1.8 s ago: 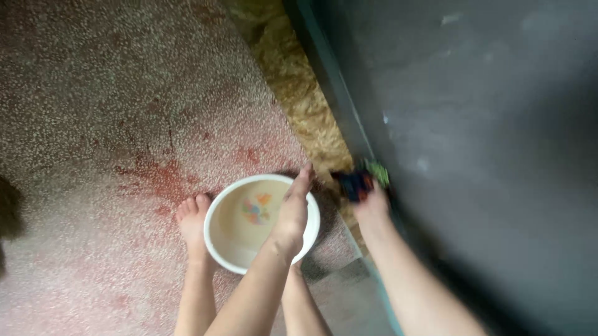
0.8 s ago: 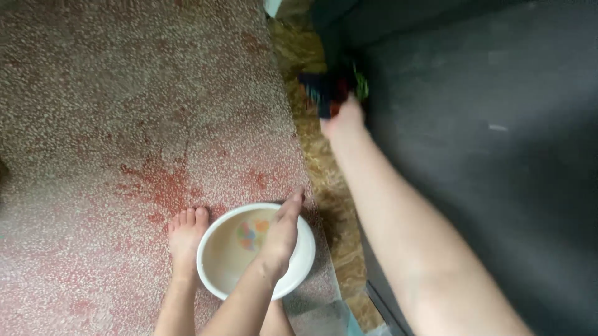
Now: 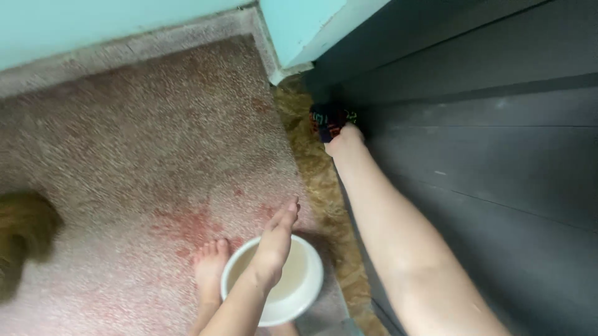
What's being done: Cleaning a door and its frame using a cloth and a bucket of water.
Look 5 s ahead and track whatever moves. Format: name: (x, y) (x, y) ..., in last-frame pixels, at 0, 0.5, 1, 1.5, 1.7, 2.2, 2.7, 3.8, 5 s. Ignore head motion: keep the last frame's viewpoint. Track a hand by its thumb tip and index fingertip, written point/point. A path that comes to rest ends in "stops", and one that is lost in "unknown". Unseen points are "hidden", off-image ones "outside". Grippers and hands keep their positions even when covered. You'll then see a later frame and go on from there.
dark cloth with green and orange pattern: (332, 120) (381, 122) outside (472, 112) outside (489, 81) (342, 88) outside outside
left hand: (290, 208)/(293, 201) (308, 206)/(307, 192) (437, 265)/(418, 218) (410, 222)/(399, 192) (466, 233)/(441, 194) (399, 192)/(391, 168) (314, 168)/(314, 159) outside (271, 211)/(266, 201)
right hand: (343, 118)/(335, 111) (397, 112)/(381, 96) outside (488, 111)/(481, 92) outside (519, 74)/(506, 67) (361, 81)/(349, 73) (511, 235)/(470, 207) (483, 220)/(442, 203)

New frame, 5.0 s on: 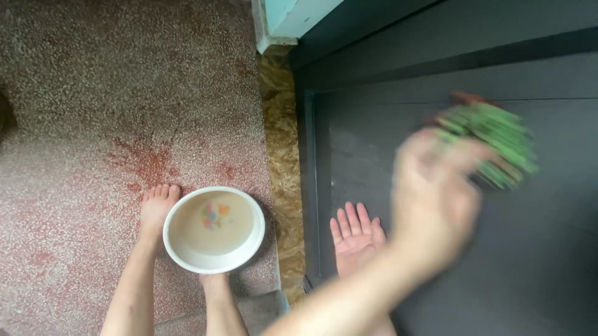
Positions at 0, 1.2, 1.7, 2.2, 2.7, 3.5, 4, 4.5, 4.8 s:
dark cloth with green and orange pattern: (484, 140) (352, 129) (326, 139) (454, 206) (391, 169) (351, 162) (364, 161) (364, 160) (344, 138)
left hand: (223, 190)/(220, 181) (272, 167)/(264, 149) (273, 170)/(268, 157) (349, 191)/(340, 170) (364, 211)/(357, 190) (335, 188)/(327, 178) (328, 173)/(323, 166) (307, 173)/(306, 168) (307, 169)/(304, 164)
right hand: (378, 222)/(357, 207) (360, 140)/(349, 132) (333, 143)/(325, 145) (460, 220)/(449, 197) (399, 179)/(398, 177) (357, 164)/(354, 161) (372, 169)/(366, 160) (368, 168)/(367, 157) (352, 143)/(352, 139)

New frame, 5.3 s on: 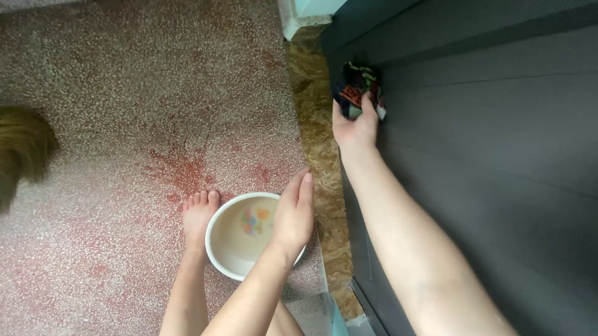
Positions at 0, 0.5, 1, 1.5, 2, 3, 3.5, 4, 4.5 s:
dark cloth with green and orange pattern: (360, 90) (466, 223) (385, 166) (419, 193) (380, 169) (415, 225) (387, 200) (513, 317) (528, 331)
left hand: (309, 176)/(307, 168) (335, 249)/(332, 227) (300, 236)/(302, 224) (305, 211)/(306, 203) (307, 208)/(306, 200) (326, 224)/(322, 218) (313, 227)/(311, 218) (378, 299)/(371, 275) outside/(323, 320)
right hand: (369, 94)/(366, 90) (480, 239)/(461, 211) (396, 170)/(389, 160) (425, 201)/(415, 188) (389, 174)/(389, 168) (422, 236)/(414, 221) (396, 204)/(402, 199) outside/(507, 313) outside/(527, 329)

